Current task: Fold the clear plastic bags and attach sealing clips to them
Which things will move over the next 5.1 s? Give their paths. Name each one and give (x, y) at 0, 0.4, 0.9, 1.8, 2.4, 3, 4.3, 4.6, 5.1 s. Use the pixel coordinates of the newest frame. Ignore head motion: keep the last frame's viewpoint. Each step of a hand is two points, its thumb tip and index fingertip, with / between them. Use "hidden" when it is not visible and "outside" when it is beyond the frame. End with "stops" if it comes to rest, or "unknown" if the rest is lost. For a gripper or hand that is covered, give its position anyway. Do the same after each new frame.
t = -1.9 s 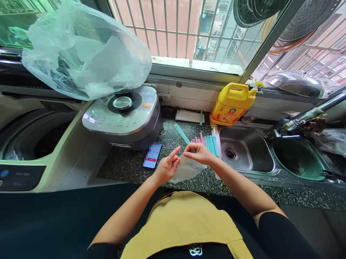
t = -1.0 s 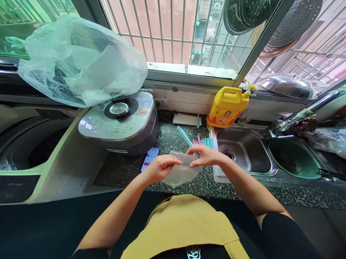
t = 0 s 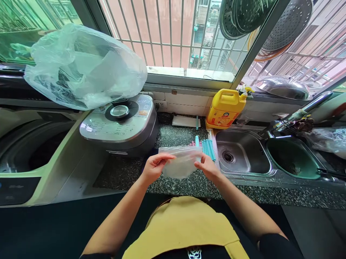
small clear plastic bag: (181, 161) (185, 163) (187, 168) (185, 153) (183, 156) (188, 155) (185, 161) (182, 161) (182, 159)
teal sealing clip: (197, 143) (192, 143) (195, 151) (204, 145) (205, 154) hidden hidden (206, 163) (206, 163)
left hand: (168, 159)/(175, 159) (180, 162)/(181, 142) (169, 157)/(171, 151) (179, 148)/(177, 150) (175, 151)/(174, 154) (173, 153)/(172, 155) (182, 155)/(183, 158) (181, 156)/(182, 158) (189, 165)/(185, 146)
right hand: (195, 162)/(191, 158) (193, 164)/(194, 167) (196, 169)/(200, 172) (193, 161)/(195, 159) (203, 165)/(204, 162) (195, 149)/(194, 151) (189, 156)/(188, 153) (190, 155)/(191, 156) (188, 154)/(191, 157)

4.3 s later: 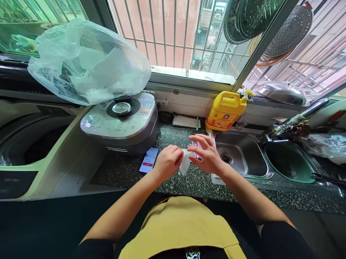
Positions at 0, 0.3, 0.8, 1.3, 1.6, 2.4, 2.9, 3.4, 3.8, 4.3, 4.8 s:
small clear plastic bag: (185, 160) (183, 160) (183, 158) (188, 160) (189, 158) (185, 156) (183, 157) (198, 156) (198, 165) (186, 152) (188, 154)
left hand: (183, 154)/(183, 157) (182, 155)/(182, 157) (190, 164)/(186, 145) (188, 164)/(186, 160) (186, 160)/(182, 162) (176, 168)/(175, 168) (173, 155)/(171, 141) (194, 163)/(189, 142) (204, 154)/(198, 160) (166, 152)/(172, 156) (167, 158)/(168, 157)
right hand: (190, 155)/(189, 152) (190, 154)/(191, 156) (189, 153)/(192, 156) (198, 146)/(201, 149) (200, 145)/(203, 148) (196, 146)/(200, 149) (194, 148)/(198, 151) (206, 151)/(209, 154) (200, 151)/(207, 151) (197, 139)/(204, 145) (197, 142)/(204, 147)

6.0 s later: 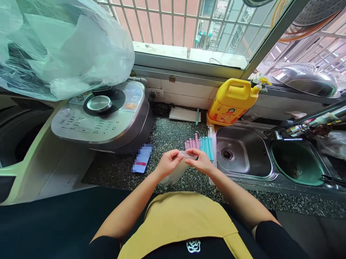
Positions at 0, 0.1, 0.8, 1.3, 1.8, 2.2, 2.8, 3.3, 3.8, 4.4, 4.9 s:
small clear plastic bag: (177, 169) (179, 171) (173, 170) (172, 164) (178, 163) (177, 167) (178, 169) (178, 164) (181, 163) (183, 162) (182, 165)
pink sealing clip: (196, 140) (196, 140) (197, 141) (195, 138) (186, 155) (183, 157) (183, 158) (187, 154) (191, 144) (194, 145) (201, 140)
left hand: (185, 156)/(180, 161) (184, 158)/(182, 159) (172, 163)/(178, 165) (172, 155)/(177, 158) (180, 149)/(178, 157) (177, 150)/(178, 159) (177, 151)/(178, 158) (175, 152)/(177, 158) (179, 166)/(180, 165) (173, 159)/(176, 150) (184, 160)/(178, 165)
right hand: (184, 160)/(184, 153) (186, 155)/(188, 158) (199, 142)/(199, 143) (196, 142)/(197, 143) (189, 158)/(189, 156) (191, 162)/(187, 157) (193, 164)/(187, 157) (197, 159)/(195, 156) (185, 153)/(192, 151) (189, 153)/(195, 154) (190, 155)/(197, 148)

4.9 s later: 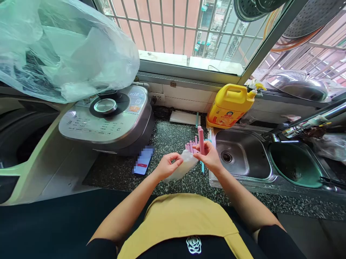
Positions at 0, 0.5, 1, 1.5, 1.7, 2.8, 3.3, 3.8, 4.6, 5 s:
small clear plastic bag: (183, 165) (183, 169) (183, 166) (183, 164) (184, 161) (173, 159) (176, 161) (175, 165) (173, 169) (174, 164)
pink sealing clip: (201, 140) (196, 138) (203, 131) (199, 133) (196, 133) (197, 148) (197, 152) (190, 158) (202, 158) (206, 153)
left hand: (184, 160)/(179, 165) (185, 162)/(180, 167) (183, 160)/(179, 165) (178, 161)/(174, 165) (182, 162)/(183, 142) (170, 154)/(177, 154) (175, 152)/(179, 142) (180, 146)/(178, 155) (175, 146)/(174, 156) (177, 155)/(176, 157)
right hand: (190, 155)/(197, 149) (190, 150)/(196, 147) (193, 145)/(201, 141) (195, 145)/(201, 143) (192, 145)/(198, 143) (201, 153)/(196, 151) (200, 159)/(195, 156) (205, 158)/(198, 156) (201, 157)/(200, 156) (203, 151)/(206, 152)

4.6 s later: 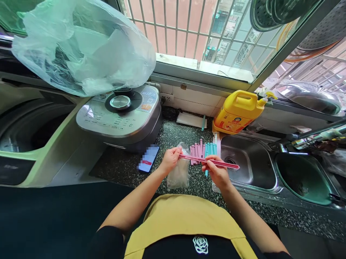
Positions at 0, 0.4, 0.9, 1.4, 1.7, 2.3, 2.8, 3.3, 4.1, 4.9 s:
small clear plastic bag: (179, 168) (181, 164) (187, 166) (188, 166) (188, 167) (190, 166) (190, 167) (191, 168) (196, 167) (194, 168)
pink sealing clip: (209, 161) (212, 157) (205, 156) (207, 156) (205, 157) (203, 154) (199, 158) (192, 156) (196, 158) (195, 162)
left hand: (183, 146)/(181, 156) (184, 156)/(183, 157) (192, 158)/(191, 143) (192, 157)/(182, 139) (189, 149)/(187, 151) (189, 149)/(187, 151) (189, 152)/(188, 154) (192, 156)/(190, 156) (190, 159)/(189, 157) (190, 162)/(191, 161)
right hand: (207, 160)/(206, 159) (209, 154)/(211, 156) (202, 153)/(202, 154) (202, 153)/(204, 155) (201, 154)/(203, 155) (204, 158)/(202, 149) (199, 162)/(198, 149) (202, 157)/(200, 155) (206, 157)/(206, 158) (203, 164)/(201, 165)

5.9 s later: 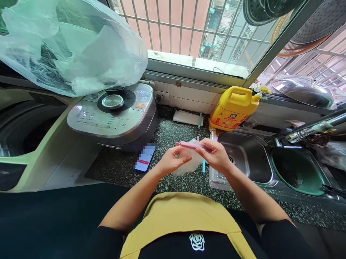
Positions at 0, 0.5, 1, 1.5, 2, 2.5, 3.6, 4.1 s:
small clear plastic bag: (189, 158) (192, 150) (191, 144) (185, 142) (187, 140) (176, 157) (188, 119) (189, 117)
pink sealing clip: (190, 145) (195, 134) (198, 129) (191, 127) (191, 132) (181, 148) (198, 120) (199, 118)
left hand: (192, 158)/(192, 156) (182, 160)/(180, 163) (196, 131)/(193, 131) (188, 128)/(185, 128) (189, 142)/(187, 142) (169, 154)/(169, 151) (186, 120)/(187, 117) (188, 122)/(189, 119)
right hand: (196, 148)/(197, 150) (202, 136)/(204, 139) (195, 141)/(195, 137) (196, 153)/(195, 151) (196, 137)/(197, 139) (185, 151)/(186, 152) (197, 123)/(199, 120) (198, 119)/(199, 118)

